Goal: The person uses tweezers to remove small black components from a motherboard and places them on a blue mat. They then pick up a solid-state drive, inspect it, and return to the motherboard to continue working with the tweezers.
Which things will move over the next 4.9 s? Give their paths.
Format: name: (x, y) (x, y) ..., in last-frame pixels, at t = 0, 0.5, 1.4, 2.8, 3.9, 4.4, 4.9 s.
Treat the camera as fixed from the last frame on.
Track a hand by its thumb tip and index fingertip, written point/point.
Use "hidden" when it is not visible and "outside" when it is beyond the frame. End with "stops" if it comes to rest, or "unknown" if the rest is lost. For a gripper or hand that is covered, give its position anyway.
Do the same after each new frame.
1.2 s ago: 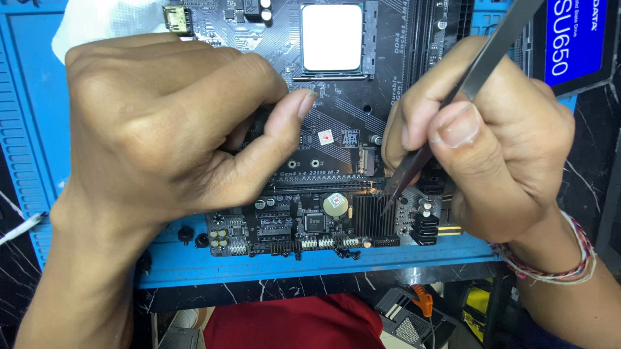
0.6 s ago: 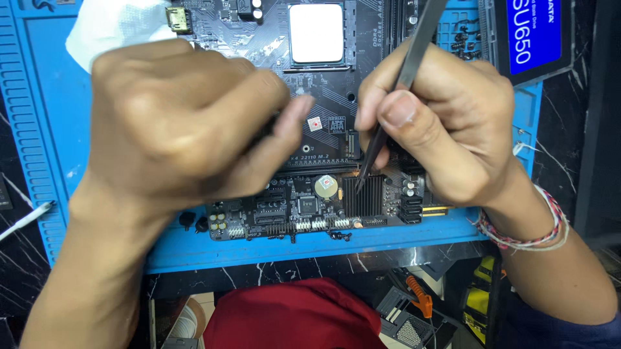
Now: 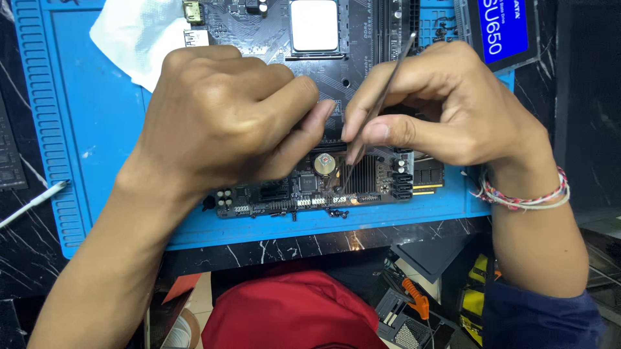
dark metal tweezers: (376, 109) (380, 118) (378, 121) stops
right hand: (361, 140)/(349, 138) (361, 150)/(358, 152) (358, 153)/(375, 161) (358, 152)/(373, 160) (358, 149)/(364, 160) (357, 145)/(362, 156) (358, 150)/(366, 159)

